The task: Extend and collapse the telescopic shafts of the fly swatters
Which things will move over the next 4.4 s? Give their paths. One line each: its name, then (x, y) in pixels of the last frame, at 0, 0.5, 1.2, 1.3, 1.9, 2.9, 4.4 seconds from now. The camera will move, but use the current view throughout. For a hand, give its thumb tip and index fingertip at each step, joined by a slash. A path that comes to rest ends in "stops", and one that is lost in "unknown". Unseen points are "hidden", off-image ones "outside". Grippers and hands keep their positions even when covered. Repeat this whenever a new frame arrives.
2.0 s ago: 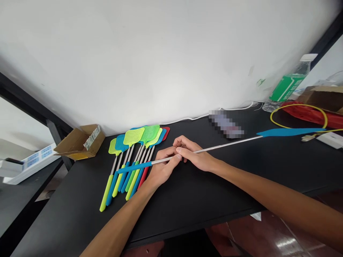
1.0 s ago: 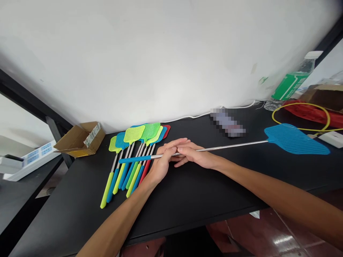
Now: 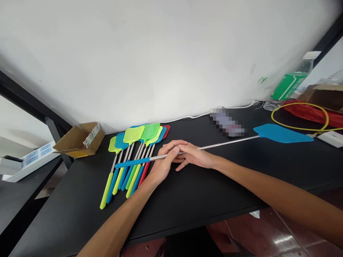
blue telescopic fly swatter: (213, 146) (216, 145) (213, 144) (213, 145) (213, 150) (220, 149) (214, 145)
left hand: (179, 148)/(187, 143) (175, 150)/(186, 142) (173, 149)/(186, 144) (173, 146)/(186, 144) (182, 150)/(192, 144) (175, 151)/(189, 146) (171, 144)/(179, 137)

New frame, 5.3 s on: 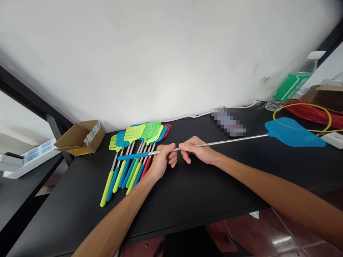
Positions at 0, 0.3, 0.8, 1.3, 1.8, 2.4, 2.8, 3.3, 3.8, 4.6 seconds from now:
blue telescopic fly swatter: (219, 143) (216, 140) (214, 137) (212, 137) (211, 141) (207, 143) (207, 142) (220, 144) (229, 143) (222, 145)
left hand: (176, 143)/(169, 159) (176, 143)/(169, 158) (176, 142)/(168, 157) (174, 142)/(165, 156) (174, 143)/(167, 158) (182, 149)/(181, 158) (180, 146)/(179, 154) (176, 141)/(171, 156) (174, 140)/(170, 155) (181, 146)/(177, 157)
right hand: (178, 145)/(188, 161) (180, 143)/(191, 158) (182, 141)/(194, 156) (183, 141)/(195, 154) (182, 142)/(191, 157) (180, 145)/(189, 161) (180, 142)/(187, 161) (178, 144)/(183, 159) (180, 145)/(183, 156) (180, 141)/(183, 162)

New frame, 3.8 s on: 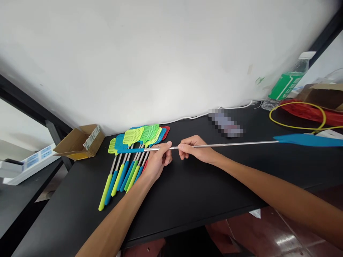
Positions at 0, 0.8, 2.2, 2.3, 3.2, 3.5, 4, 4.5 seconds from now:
blue telescopic fly swatter: (225, 144) (219, 146) (227, 169) (228, 167) (219, 141) (217, 146) (222, 159) (220, 164)
left hand: (172, 142)/(168, 157) (178, 148)/(175, 160) (172, 142)/(165, 159) (174, 143)/(168, 159) (167, 140)/(166, 153) (169, 140)/(163, 157) (168, 138)/(159, 156) (164, 137)/(155, 153)
right hand: (178, 147)/(181, 158) (177, 143)/(181, 164) (177, 155)/(181, 160) (178, 153)/(180, 161) (186, 133)/(185, 157) (180, 140)/(187, 163) (181, 148)/(187, 163) (180, 154)/(184, 157)

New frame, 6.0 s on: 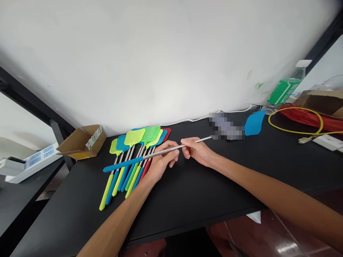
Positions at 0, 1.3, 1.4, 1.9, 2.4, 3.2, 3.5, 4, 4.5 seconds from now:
blue telescopic fly swatter: (194, 142) (187, 139) (187, 138) (162, 141) (153, 144) (153, 145) (156, 145) (186, 149) (186, 147)
left hand: (179, 150)/(179, 150) (170, 147)/(172, 150) (169, 147)/(170, 149) (122, 137)/(130, 143) (123, 141)/(129, 150) (133, 141)/(137, 152) (130, 140)/(139, 151) (186, 154)/(191, 154) (181, 153)/(187, 147)
right hand: (180, 140)/(185, 151) (184, 137)/(176, 140) (184, 136)/(176, 139) (187, 130)/(180, 138) (187, 135)/(183, 140) (189, 133)/(184, 139) (188, 132)/(181, 141) (202, 120)/(196, 131) (209, 119)/(207, 129)

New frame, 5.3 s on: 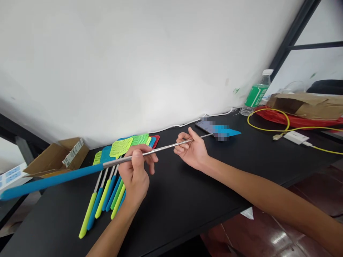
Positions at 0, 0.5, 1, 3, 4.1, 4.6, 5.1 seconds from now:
blue telescopic fly swatter: (161, 148) (172, 147) (173, 150) (194, 142) (165, 159) (177, 147) (204, 159)
left hand: (139, 152)/(152, 153) (157, 149)/(162, 157) (162, 154)/(168, 153) (172, 153)/(181, 153) (158, 151)/(162, 165) (149, 149)/(153, 167) (168, 158)/(165, 174)
right hand: (187, 127)/(182, 138) (196, 125)/(191, 136) (194, 127)/(191, 134) (210, 118)/(208, 122) (175, 139)/(181, 157) (178, 140)/(185, 156) (168, 157)/(177, 180)

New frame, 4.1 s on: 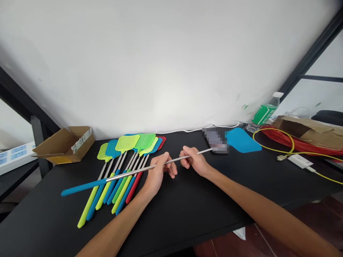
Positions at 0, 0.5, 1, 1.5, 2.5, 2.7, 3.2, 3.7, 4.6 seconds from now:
blue telescopic fly swatter: (173, 161) (187, 150) (213, 166) (216, 159) (210, 157) (210, 155) (211, 150) (209, 144) (214, 160)
left hand: (168, 152)/(169, 165) (159, 148)/(160, 166) (177, 160)/(172, 175) (166, 152)/(160, 169) (173, 155)/(165, 171) (173, 154)/(164, 171) (165, 149)/(159, 167) (160, 147)/(157, 166) (174, 160)/(171, 181)
right hand: (185, 143)/(188, 161) (188, 144)/(193, 160) (178, 158)/(183, 183) (181, 153)/(187, 172) (180, 154)/(192, 172) (181, 152)/(193, 171) (185, 149)/(192, 165) (194, 141)/(199, 156) (176, 160)/(177, 178)

